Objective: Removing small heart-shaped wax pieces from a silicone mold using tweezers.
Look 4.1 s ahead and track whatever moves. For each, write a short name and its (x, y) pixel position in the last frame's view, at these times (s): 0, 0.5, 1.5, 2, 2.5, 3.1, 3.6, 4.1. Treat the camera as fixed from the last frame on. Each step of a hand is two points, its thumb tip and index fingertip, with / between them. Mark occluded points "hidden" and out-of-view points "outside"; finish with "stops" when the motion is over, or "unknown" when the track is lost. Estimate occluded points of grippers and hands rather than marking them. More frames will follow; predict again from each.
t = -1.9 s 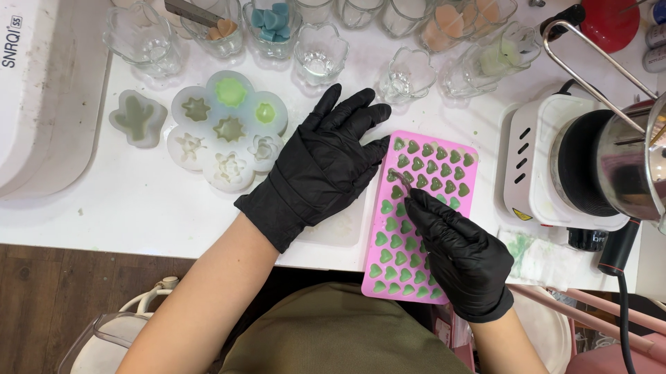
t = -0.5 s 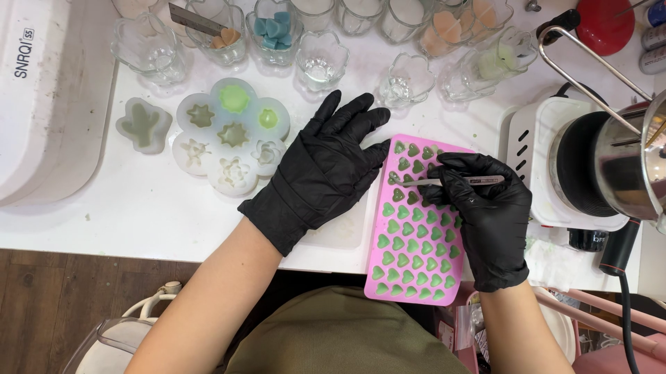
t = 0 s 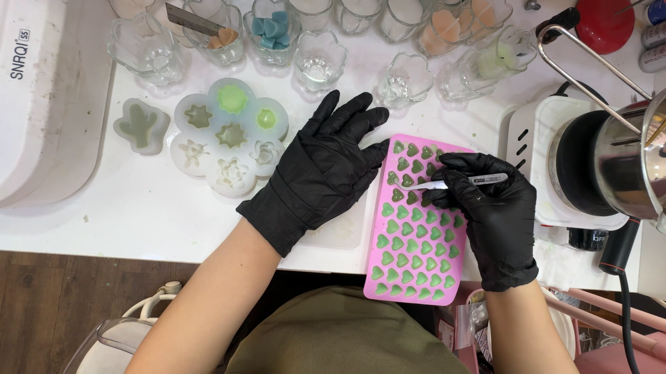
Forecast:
curved metal tweezers: (453, 183) (474, 184) (458, 162) (457, 162) (462, 161) (464, 157) (463, 157) (460, 164)
right hand: (452, 178)/(448, 162) (473, 177)/(474, 159) (460, 155)/(465, 140) (459, 170)/(475, 150) (463, 157)/(478, 144) (466, 153)/(473, 138) (466, 150)/(470, 138) (462, 162)/(465, 148)

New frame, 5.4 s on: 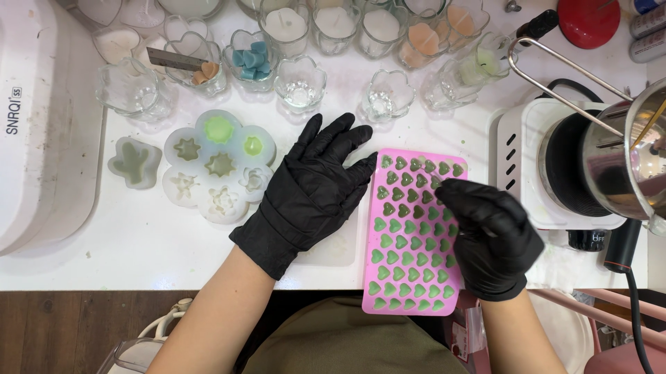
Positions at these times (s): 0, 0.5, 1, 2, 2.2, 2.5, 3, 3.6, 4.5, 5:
curved metal tweezers: hidden (487, 181) (486, 192) (460, 195) (464, 191) (463, 195) (466, 198) (465, 194) (477, 213) (470, 209)
left hand: (361, 186)/(377, 158) (384, 174)/(397, 147) (401, 157)/(425, 133) (397, 156)/(427, 140) (403, 156)/(426, 141) (404, 157)/(426, 139) (402, 156)/(426, 137) (405, 153)/(425, 136) (423, 157)/(432, 142) (425, 158)/(433, 142)
right hand: (457, 202)/(467, 202) (504, 191)/(509, 184) (528, 195)/(501, 182) (455, 200)/(473, 195) (505, 202)/(477, 194) (459, 196)/(480, 192) (458, 196)/(488, 196) (452, 188)/(477, 189) (467, 205)/(492, 209) (462, 206)/(482, 208)

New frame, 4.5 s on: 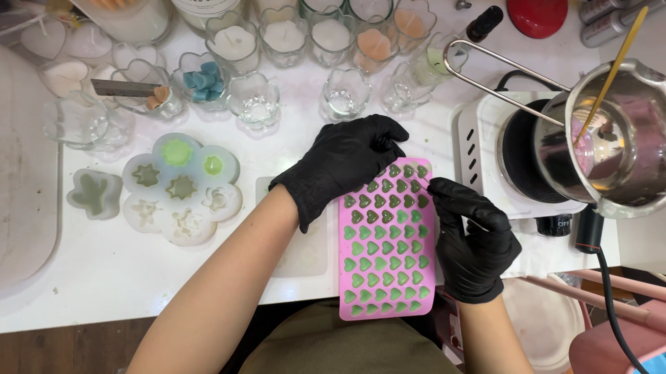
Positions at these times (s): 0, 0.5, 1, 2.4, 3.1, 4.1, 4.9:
curved metal tweezers: (450, 205) (444, 201) (441, 196) (448, 195) (451, 199) (476, 199) (448, 203)
right hand: (441, 197)/(463, 199) (436, 198)/(454, 199) (440, 205)/(448, 196) (437, 184)/(459, 187) (433, 192)/(458, 190) (460, 190)/(489, 193) (445, 211)/(457, 205)

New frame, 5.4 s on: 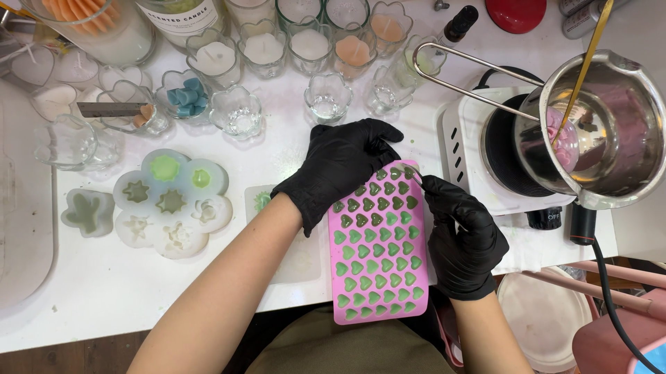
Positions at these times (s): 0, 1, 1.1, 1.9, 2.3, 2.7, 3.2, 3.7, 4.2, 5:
curved metal tweezers: (437, 198) (436, 189) (440, 193) (459, 203) (451, 208) (445, 203) (445, 202) stops
left hand: (389, 156)/(395, 139) (391, 156)/(396, 139) (390, 157)/(396, 138) (393, 157)/(398, 139) (415, 160)/(421, 150) (414, 155)/(421, 146) (418, 157)/(422, 148) (417, 156)/(422, 149) (417, 153)/(422, 148) (413, 152)/(420, 148)
right hand: (436, 197)/(445, 198) (433, 192)/(446, 191) (435, 203)/(447, 191) (454, 200)/(476, 209) (456, 215)/(467, 211) (452, 223)/(455, 207) (449, 213)/(453, 201) (446, 210)/(450, 196) (450, 212)/(451, 195) (457, 213)/(459, 202)

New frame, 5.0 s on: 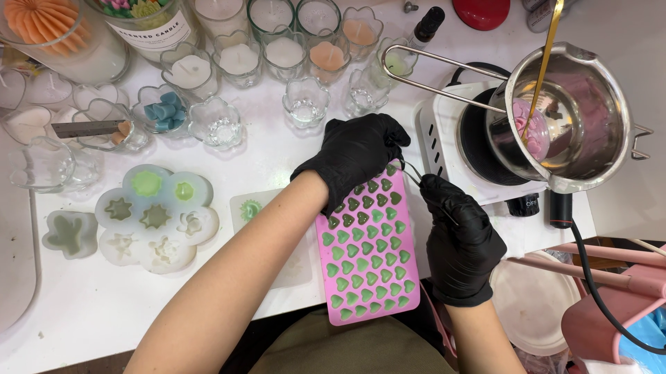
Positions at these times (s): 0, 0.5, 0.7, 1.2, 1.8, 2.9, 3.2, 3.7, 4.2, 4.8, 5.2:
curved metal tweezers: (430, 192) (429, 188) (431, 191) (431, 183) (440, 171) (464, 211) (469, 212) (457, 209) (432, 213) (430, 211) (436, 211)
left hand: (394, 150)/(401, 145) (397, 149)/(402, 145) (399, 145)/(403, 144) (403, 143)/(405, 142) (405, 153)/(405, 135) (389, 174)/(402, 166) (393, 176)/(403, 165) (320, 142)/(320, 120) (306, 144)/(305, 121) (298, 140)/(297, 122) (308, 147)/(307, 135)
right hand: (440, 206)/(441, 195) (455, 206)/(444, 188) (439, 203)/(441, 191) (439, 189)/(444, 181) (448, 185)/(452, 172) (458, 217)/(488, 206) (462, 218)/(498, 210) (447, 211)/(465, 201) (428, 210)/(445, 203) (426, 209)/(442, 206) (434, 220)/(449, 202)

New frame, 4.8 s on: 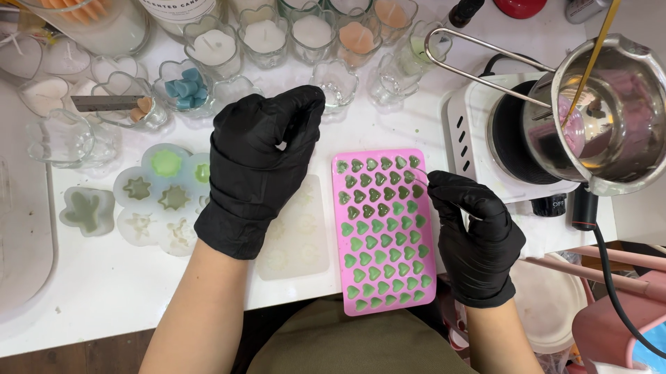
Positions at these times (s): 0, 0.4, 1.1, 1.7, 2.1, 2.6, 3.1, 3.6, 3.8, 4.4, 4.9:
curved metal tweezers: (444, 196) (452, 197) (430, 195) (399, 199) (385, 200) (383, 192) (380, 189) (385, 188) (385, 191) (379, 186) (379, 189)
left hand: (315, 114)/(316, 93) (324, 122)/(324, 109) (329, 126)/(326, 116) (327, 150)/(328, 145) (332, 167)/(330, 152) (332, 179)/(329, 143) stops
right hand: (440, 195)/(459, 191) (448, 205)/(466, 188) (419, 197)/(436, 186) (388, 204)/(395, 192) (389, 209)/(391, 198) (389, 202)/(390, 186) (388, 191)/(387, 184) (391, 193)/(392, 181) (391, 202)/(390, 186) (385, 189)/(386, 179) (385, 195)/(386, 185)

